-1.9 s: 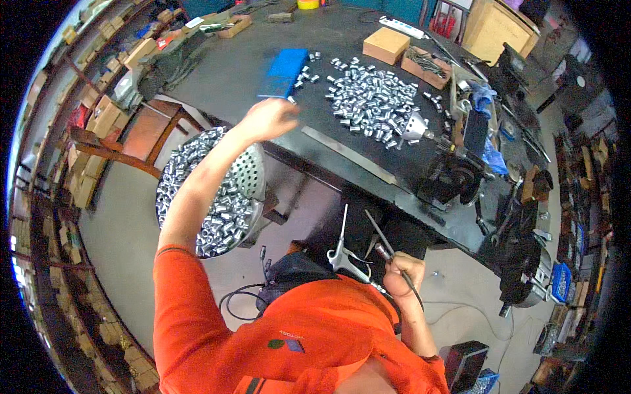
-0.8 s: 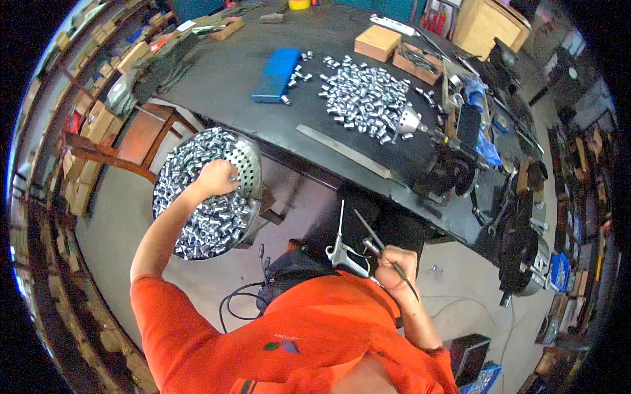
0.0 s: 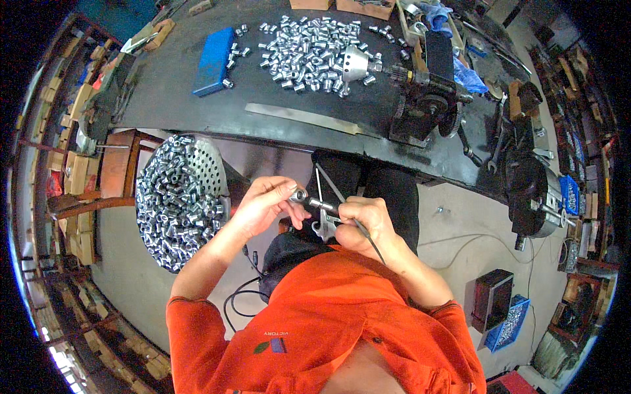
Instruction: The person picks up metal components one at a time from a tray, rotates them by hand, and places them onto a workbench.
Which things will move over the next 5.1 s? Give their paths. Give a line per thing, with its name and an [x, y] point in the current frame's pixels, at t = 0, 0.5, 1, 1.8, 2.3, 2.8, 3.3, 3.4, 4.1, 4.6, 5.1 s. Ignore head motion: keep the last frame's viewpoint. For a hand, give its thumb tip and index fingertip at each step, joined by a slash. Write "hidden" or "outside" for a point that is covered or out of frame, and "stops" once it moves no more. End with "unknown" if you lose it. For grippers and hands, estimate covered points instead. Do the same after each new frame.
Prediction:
thin metal hand file: [349, 209] [349, 212] [355, 237] [382, 211] [370, 215] [370, 215] [369, 216] [368, 217] [350, 218] [351, 218] [351, 243]
cylindrical metal plug gauge: [319, 205] [323, 208] [329, 241] [366, 209] [354, 214] [355, 214] [353, 214] [351, 214] [322, 212] [322, 212] [323, 245]
small shiny metal fitting: [299, 195] [303, 201] [289, 180] [317, 72] hidden hidden hidden hidden hidden hidden hidden
small shiny metal fitting: hidden hidden hidden hidden hidden hidden hidden [196, 177] [296, 205] [303, 206] [288, 187]
left hand: [290, 184]/[304, 192] [311, 209]/[313, 200] [292, 184]/[292, 172] [317, 81]/[317, 65] [206, 140]/[208, 125] [194, 190]/[193, 185] [194, 187]/[192, 184] [192, 182]/[188, 180] [286, 194]/[302, 206] [309, 214]/[313, 204] [291, 194]/[291, 181]
right hand: [340, 232]/[349, 225] [338, 231]/[348, 226] [342, 271]/[368, 253] [374, 228]/[386, 230] [367, 230]/[375, 233] [366, 231]/[376, 232] [366, 232]/[377, 232] [363, 232]/[374, 232] [341, 238]/[352, 233] [342, 236]/[348, 231] [341, 273]/[362, 258]

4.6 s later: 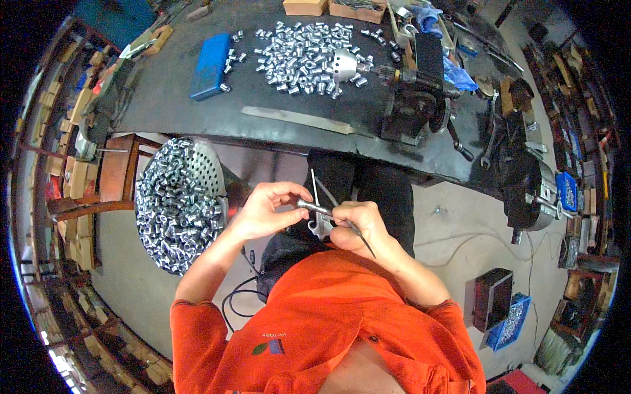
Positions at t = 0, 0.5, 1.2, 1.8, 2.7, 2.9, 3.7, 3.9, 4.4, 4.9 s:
thin metal hand file: [346, 215] [345, 238] [373, 208] [372, 216] [342, 214] [336, 210] [359, 213] [347, 233] [336, 210] [363, 208]
cylindrical metal plug gauge: [317, 209] [318, 240] [355, 206] [359, 213] [316, 211] [305, 205] [335, 212] [325, 239] [305, 202] [342, 205]
small shiny metal fitting: [299, 203] [284, 186] [311, 77] hidden hidden hidden hidden hidden hidden hidden
small shiny metal fitting: hidden hidden hidden hidden [278, 196] [286, 201] [275, 180] [276, 181] [303, 178] [287, 41]
left hand: [304, 211]/[308, 201] [287, 193]/[287, 180] [313, 85]/[312, 71] [189, 177]/[195, 165] [279, 208]/[280, 192] [291, 211]/[292, 197] [279, 184]/[280, 172] [280, 185]/[280, 170] [301, 183]/[304, 167] [295, 45]/[291, 37]
right hand: [337, 232]/[343, 227] [336, 266]/[356, 252] [366, 226]/[378, 226] [372, 230]/[381, 231] [335, 235]/[348, 229] [328, 228]/[336, 223] [351, 238]/[370, 231] [344, 263]/[366, 250] [324, 224]/[336, 216] [360, 221]/[372, 224]

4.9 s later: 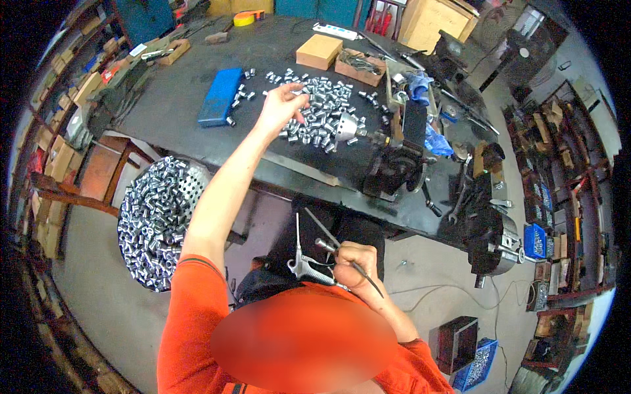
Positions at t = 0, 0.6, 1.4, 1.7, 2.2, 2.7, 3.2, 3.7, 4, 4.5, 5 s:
thin metal hand file: [344, 251] [337, 256] [329, 260] [326, 258] [326, 259] [329, 273] [352, 247] [354, 254] [344, 253] stops
cylindrical metal plug gauge: [326, 246] [320, 252] [306, 255] [301, 252] [301, 250] [306, 272] [336, 242] [341, 250] [331, 250] stops
small shiny metal fitting: hidden [184, 199] [280, 245] [282, 243] [285, 242] [275, 226] [305, 188] hidden hidden hidden hidden
left hand: [307, 97]/[304, 88] [183, 203]/[183, 197] [274, 229]/[286, 247] [276, 230]/[284, 244] [290, 251]/[296, 240] [276, 233]/[278, 221] [303, 193]/[306, 182] [243, 144]/[247, 131] [179, 207]/[182, 201] [184, 211]/[181, 206] [196, 198]/[197, 194]
right hand: [340, 262]/[351, 265] [331, 269]/[343, 268] [320, 278]/[332, 272] [317, 278]/[327, 271] [317, 276]/[323, 269] [322, 296]/[339, 287] [340, 262]/[356, 262] [350, 264]/[358, 267] [340, 268]/[351, 267] stops

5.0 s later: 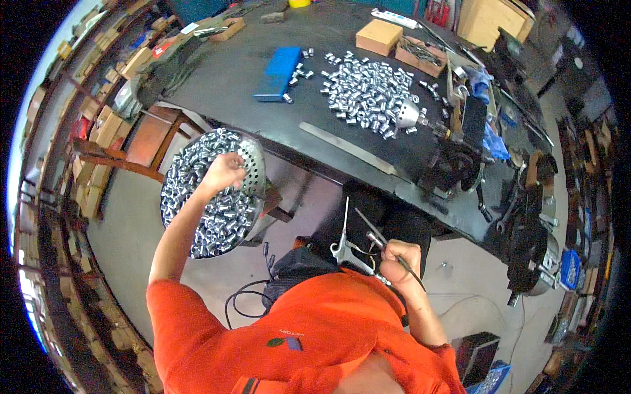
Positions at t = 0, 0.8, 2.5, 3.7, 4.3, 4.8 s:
thin metal hand file: [390, 247] [363, 242] [362, 245] [389, 251] [374, 250] [366, 245]
cylindrical metal plug gauge: [377, 241] [338, 233] [335, 230] [374, 246] [353, 242] [349, 238]
small shiny metal fitting: [240, 167] [322, 225] [335, 210] hidden hidden hidden
small shiny metal fitting: hidden hidden hidden [245, 168] [335, 229] [338, 234]
left hand: [242, 172]/[244, 169] [326, 212]/[326, 223] [333, 214]/[339, 202] [247, 172]/[241, 167] [328, 218]/[340, 226] [337, 230]/[339, 230]
right hand: [383, 260]/[395, 262] [351, 259]/[362, 255] [350, 257]/[363, 253] [380, 266]/[393, 266] [363, 266]/[377, 265] [354, 260]/[360, 256]

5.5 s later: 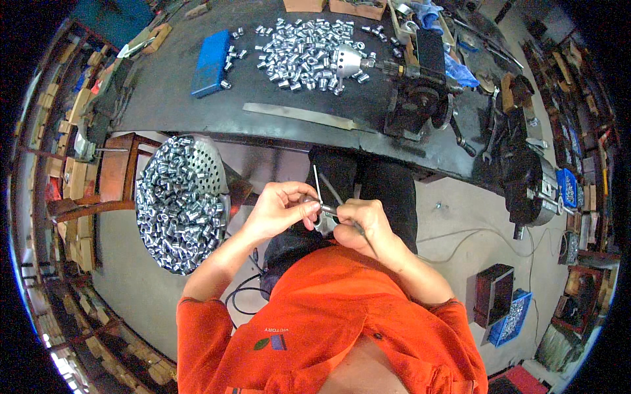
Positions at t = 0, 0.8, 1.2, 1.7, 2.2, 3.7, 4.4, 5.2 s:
thin metal hand file: [348, 213] [338, 223] [381, 204] [374, 209] [371, 210] [362, 217] [341, 214] [363, 210]
cylindrical metal plug gauge: [329, 211] [303, 216] [361, 200] [359, 206] [354, 206] [336, 215] [307, 201] [345, 208]
small shiny metal fitting: [314, 204] [305, 192] [319, 130] hidden hidden hidden hidden hidden
small shiny metal fitting: hidden hidden hidden hidden [205, 170] [283, 173] [307, 175] hidden
left hand: [317, 207]/[319, 202] [303, 198]/[306, 182] [318, 137]/[319, 122] [225, 94]/[225, 87] [205, 178]/[205, 170] [286, 179]/[286, 165] [306, 182]/[309, 164] [216, 138]/[218, 130]
right hand: [338, 231]/[348, 225] [324, 238]/[337, 230] [374, 222]/[387, 223] [368, 222]/[379, 223] [366, 226]/[378, 223] [351, 240]/[369, 233] [328, 224]/[337, 217] [358, 226]/[371, 225]

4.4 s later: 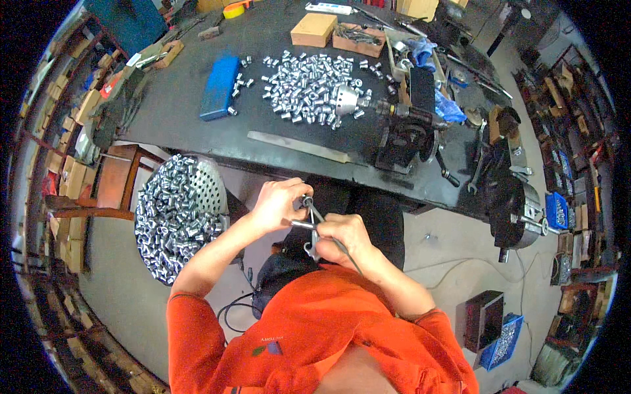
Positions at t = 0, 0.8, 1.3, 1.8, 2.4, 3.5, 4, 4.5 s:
thin metal hand file: [334, 237] [354, 235] [350, 237] [340, 239] [332, 238] [340, 249] [334, 242] [357, 233]
cylindrical metal plug gauge: [304, 225] [337, 233] [332, 236] [318, 238] [309, 233] [317, 250] [306, 240] [334, 231]
small shiny metal fitting: hidden hidden hidden [265, 216] [296, 231] [284, 211] [286, 212] [306, 151]
left hand: [303, 208]/[307, 192] [220, 160]/[223, 152] [196, 196]/[194, 192] [259, 206]/[267, 212] [298, 226]/[298, 226] [283, 216]/[285, 204] [284, 219]/[287, 204] [306, 156]/[308, 143]
right hand: [321, 246]/[330, 241] [349, 250]/[361, 249] [343, 254]/[358, 250] [334, 258]/[345, 252] [323, 254]/[329, 250] [332, 273]/[352, 263] [325, 262]/[344, 255] [346, 252]/[360, 249]

